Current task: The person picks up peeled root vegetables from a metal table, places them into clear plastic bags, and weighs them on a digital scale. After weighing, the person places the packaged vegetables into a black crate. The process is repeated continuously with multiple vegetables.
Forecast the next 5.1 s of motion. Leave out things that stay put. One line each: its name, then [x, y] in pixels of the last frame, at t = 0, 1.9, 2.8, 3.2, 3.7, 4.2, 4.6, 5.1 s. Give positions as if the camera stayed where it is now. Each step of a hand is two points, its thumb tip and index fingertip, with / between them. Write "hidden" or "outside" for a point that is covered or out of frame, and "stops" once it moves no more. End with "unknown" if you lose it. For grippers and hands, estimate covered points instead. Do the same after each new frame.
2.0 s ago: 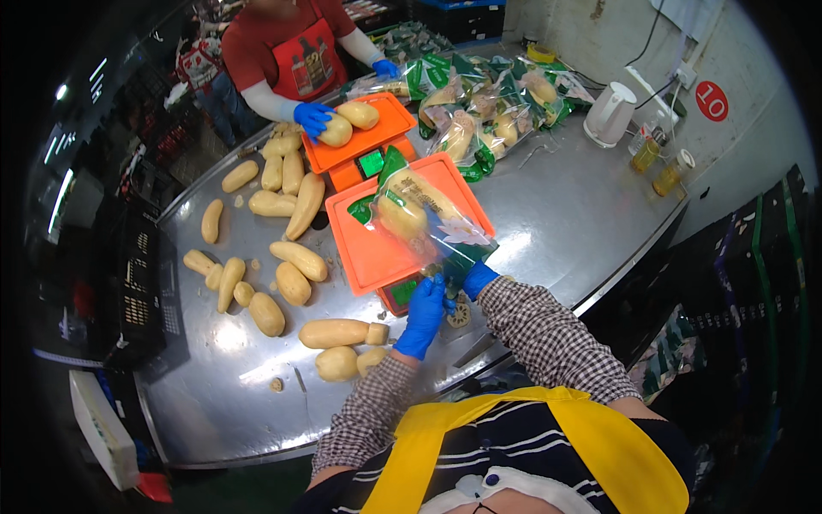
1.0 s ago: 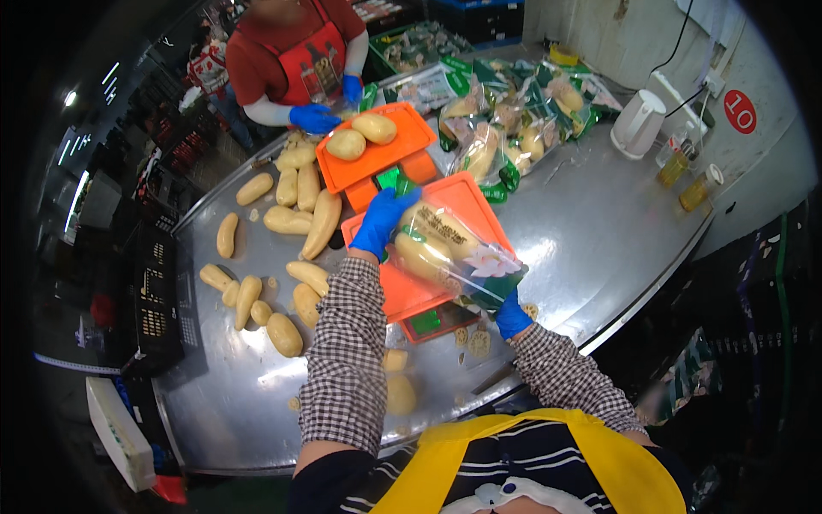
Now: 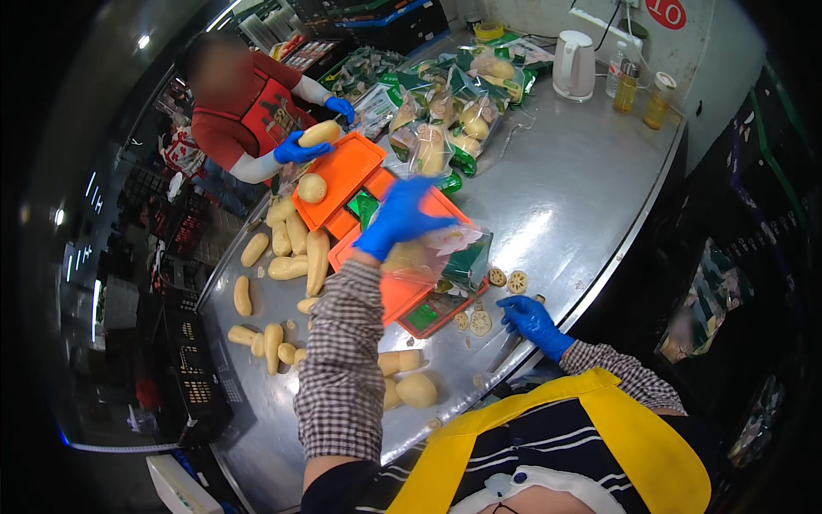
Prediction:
long tan peeled lotus root: [384, 364] [384, 364] [384, 364] [384, 364] [384, 364] [384, 364] [356, 350] [366, 352]
short oval peeled lotus root: [388, 393] [388, 393] [388, 393] [388, 393] [388, 393] [384, 391] [363, 378] [356, 384]
round peeled lotus root: [416, 391] [416, 391] [416, 391] [416, 391] [416, 391] [413, 390] [386, 372] [402, 376]
left hand: [442, 219]/[433, 182] [642, 385]/[650, 363] [655, 391]/[674, 361] [580, 376]/[571, 353] [358, 401]/[332, 407] [421, 399]/[374, 378] [389, 381]/[350, 360] [285, 342]/[263, 339]

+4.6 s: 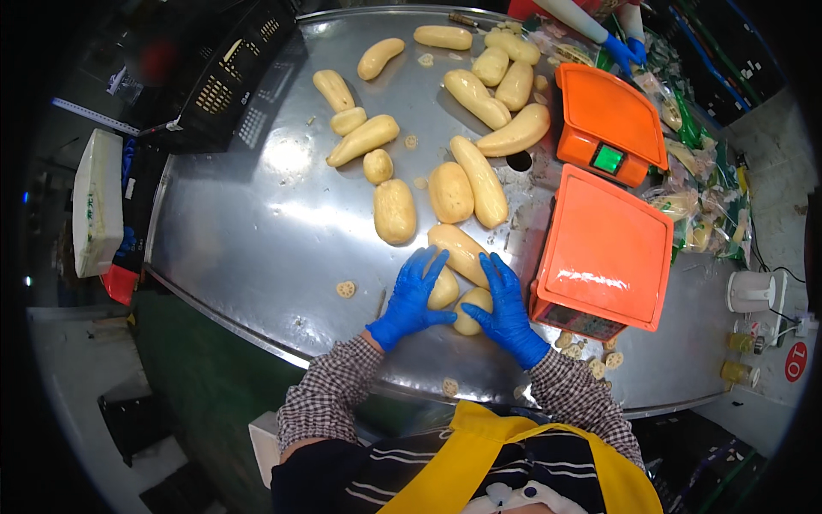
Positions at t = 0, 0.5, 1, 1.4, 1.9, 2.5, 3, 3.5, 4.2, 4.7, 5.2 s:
long pale peeled lotus root: [363, 139] [367, 136] [355, 122] [454, 183] [667, 332] [672, 358] [650, 345] [649, 352] [678, 357] [671, 359] [671, 363]
round peeled lotus root: [473, 311] [472, 322] [494, 347] [494, 347] [494, 347] [494, 347] [494, 347] [494, 347] hidden hidden hidden
left hand: [455, 313]/[446, 255] [381, 149]/[362, 121] [366, 106]/[352, 89] [399, 128]/[431, 99] [672, 318]/[671, 296] [667, 338]/[658, 334] [615, 363]/[596, 370] [599, 360]/[589, 357] [651, 352]/[672, 338] [722, 272]/[729, 265] [731, 245]/[732, 238]
right hand: [462, 311]/[485, 260] [468, 290]/[485, 253] [465, 317]/[481, 277] [501, 329]/[547, 273] [631, 358]/[663, 331] [659, 382]/[653, 350] [619, 372]/[627, 345] [625, 372]/[631, 336] [666, 371]/[668, 354] [665, 374]/[664, 358] [673, 379]/[667, 366]

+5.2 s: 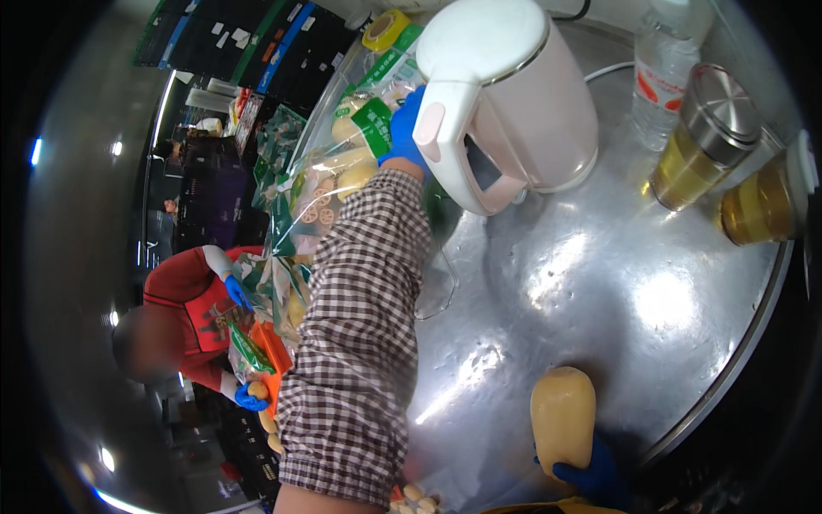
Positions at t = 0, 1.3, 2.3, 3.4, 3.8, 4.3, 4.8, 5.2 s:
long pale peeled lotus root: [564, 420] [572, 416] [577, 419] [522, 444] [513, 437] [559, 400] [626, 407] [626, 407]
white electric kettle: [511, 103] [533, 97] [555, 71] stops
bundle of empty printed bags: [392, 75] [392, 75] [433, 80] [424, 71] [419, 66] [452, 232] [470, 442] [471, 406]
clear green printed plastic bag: hidden hidden hidden hidden hidden hidden [491, 380] [498, 344]
left hand: [455, 116]/[448, 103] [552, 157]/[513, 92] [468, 105]/[447, 102] [432, 97]/[430, 98] [385, 56]/[375, 58] [339, 322]/[339, 287] [459, 426]/[468, 406] [506, 407]/[506, 378]
right hand: [555, 466]/[558, 432] [557, 462]/[561, 423] [563, 463]/[562, 428] [533, 476]/[537, 433] [526, 469]/[530, 440] [565, 431]/[572, 399] [542, 466]/[540, 453] [506, 411]/[525, 393]

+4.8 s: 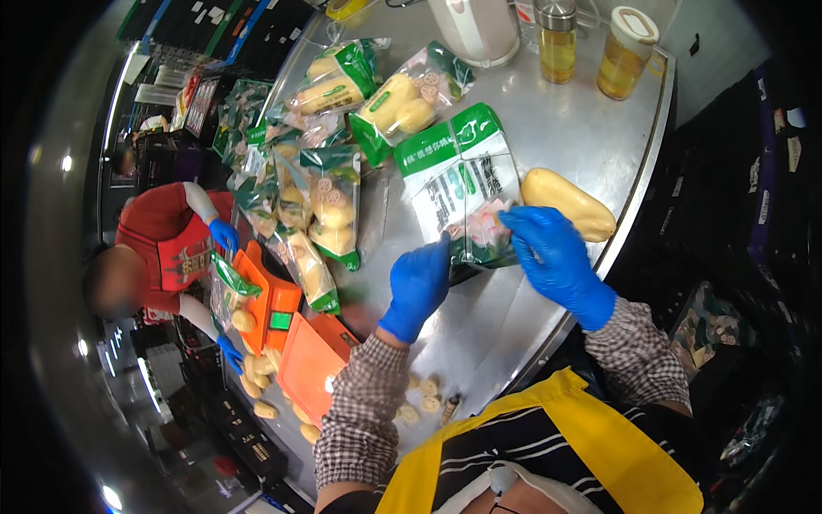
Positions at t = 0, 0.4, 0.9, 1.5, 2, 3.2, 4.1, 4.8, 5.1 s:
long pale peeled lotus root: [569, 203] [569, 203] [569, 203] [569, 203] [569, 203] [558, 204] [532, 335] [409, 341] [331, 381]
bundle of empty printed bags: [460, 189] [457, 186] [475, 209] stops
clear green printed plastic bag: [460, 189] [453, 193] [464, 238] [436, 303] [320, 324] [438, 210] [448, 266] [363, 386] [313, 395]
left hand: [444, 265]/[447, 235] [477, 250]/[471, 219] [458, 223]/[454, 212] [412, 353]/[421, 329] [298, 345]/[303, 343] [435, 269]/[443, 239] [493, 282]/[486, 282] [474, 383]/[475, 373] [366, 417]/[333, 417]
right hand: [521, 239]/[513, 221] [478, 234]/[489, 222] [545, 221]/[542, 203] [493, 307]/[510, 253] [521, 253]/[529, 216] [560, 240]/[585, 181] [535, 350]/[548, 305] [470, 345]/[456, 322] [373, 373]/[374, 370]

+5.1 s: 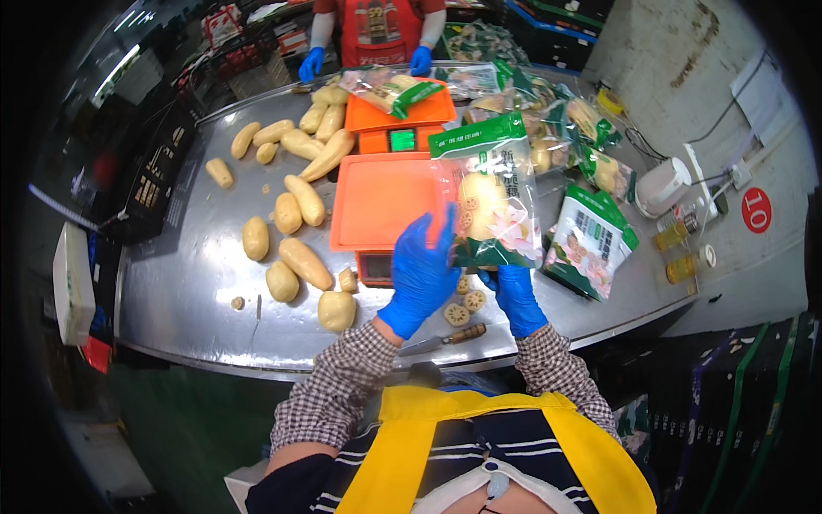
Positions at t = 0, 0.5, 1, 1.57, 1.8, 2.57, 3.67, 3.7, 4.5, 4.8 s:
long pale peeled lotus root: [483, 206] [433, 193] [449, 189] [449, 192] [449, 192] [439, 186] [635, 457] [637, 453] [555, 450] [572, 448]
long tan peeled lotus root: [306, 263] [306, 263] [305, 259] [299, 252] [344, 278] [448, 248] [620, 483] [614, 474] [563, 459] [578, 459]
clear green printed plastic bag: [485, 193] [426, 212] [444, 198] [445, 202] [445, 202] [436, 204] [636, 474] [634, 470] [558, 455] [574, 455]
left hand: [461, 259]/[469, 223] [418, 292]/[404, 249] [333, 272]/[297, 243] [317, 264]/[305, 234] [331, 268]/[342, 258] [425, 252]/[427, 267] [625, 460]/[612, 466] [630, 463]/[615, 470] [486, 456]/[475, 455] [375, 472]/[365, 470]
right hand: [491, 241]/[482, 242] [447, 209]/[441, 199] [473, 255]/[477, 238] [412, 337]/[408, 316] [376, 332]/[373, 284] [454, 267]/[450, 242] [616, 471]/[632, 462] [622, 478]/[634, 469] [589, 439]/[594, 433] [605, 447]/[611, 442]

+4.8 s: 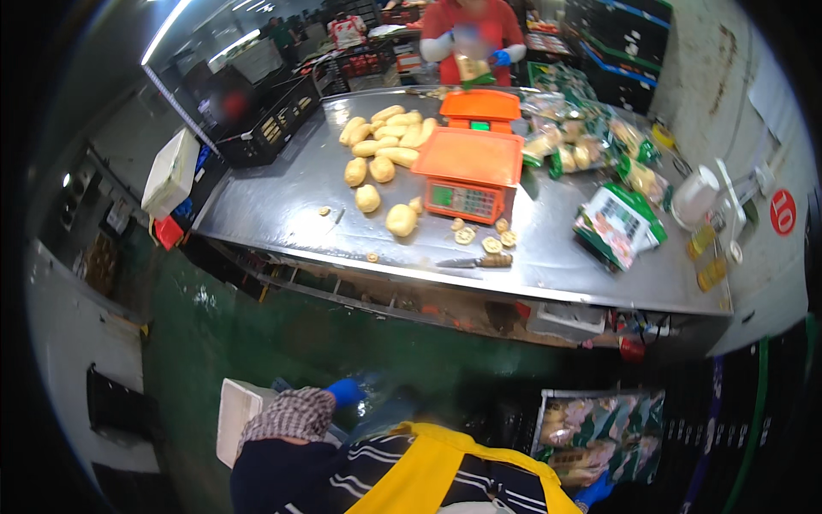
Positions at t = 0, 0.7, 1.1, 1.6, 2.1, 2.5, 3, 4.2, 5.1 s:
left hand: [374, 393]/[366, 393] [320, 435]/[325, 440] [302, 421]/[312, 426] [289, 398]/[297, 403] [297, 422]/[303, 426] [299, 452]/[305, 454] [302, 427]/[305, 430] [288, 380]/[299, 394] [314, 411]/[321, 420]
right hand: [610, 471]/[618, 468] [406, 203]/[396, 185] [281, 254]/[274, 253] [294, 280]/[293, 282] [280, 337]/[282, 336] [294, 384]/[296, 383] [285, 362]/[286, 360] [336, 343]/[340, 341] [355, 339]/[362, 333]

